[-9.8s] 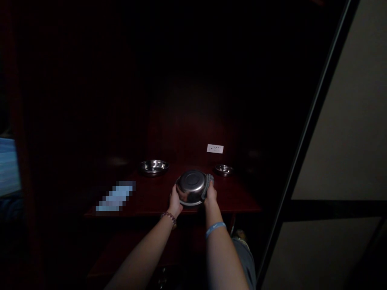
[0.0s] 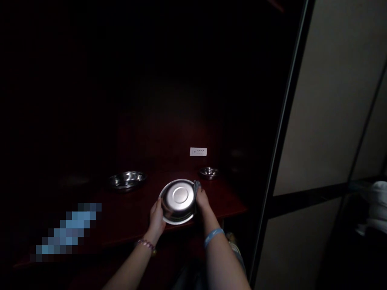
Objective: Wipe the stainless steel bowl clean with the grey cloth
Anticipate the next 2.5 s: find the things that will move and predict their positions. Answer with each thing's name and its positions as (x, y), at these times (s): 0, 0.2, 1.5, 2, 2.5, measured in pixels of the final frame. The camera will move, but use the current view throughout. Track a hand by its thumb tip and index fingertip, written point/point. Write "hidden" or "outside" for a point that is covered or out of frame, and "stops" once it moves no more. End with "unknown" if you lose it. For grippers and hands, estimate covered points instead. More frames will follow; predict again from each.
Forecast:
large stainless steel bowl: (179, 201) (173, 199) (181, 204) (170, 196) (169, 197)
grey cloth: (197, 188) (189, 181) (172, 191) (192, 185) (188, 189)
left hand: (162, 200)/(165, 197) (158, 200)/(162, 197) (162, 201)/(165, 199) (151, 202)/(158, 195) (153, 203)/(160, 194)
right hand: (198, 186)/(194, 191) (193, 184)/(192, 181) (166, 193)/(166, 185) (194, 189)/(187, 190) (192, 188)/(184, 190)

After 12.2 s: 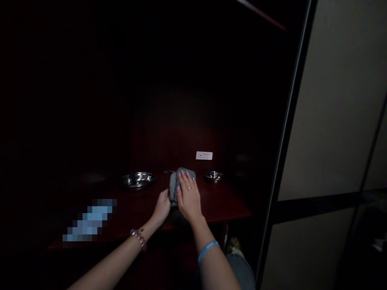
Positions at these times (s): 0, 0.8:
large stainless steel bowl: (181, 191) (178, 176)
grey cloth: (180, 183) (188, 189)
left hand: (176, 190)/(175, 187) (177, 194)/(178, 198)
right hand: (178, 191)/(176, 175) (193, 185)/(187, 188)

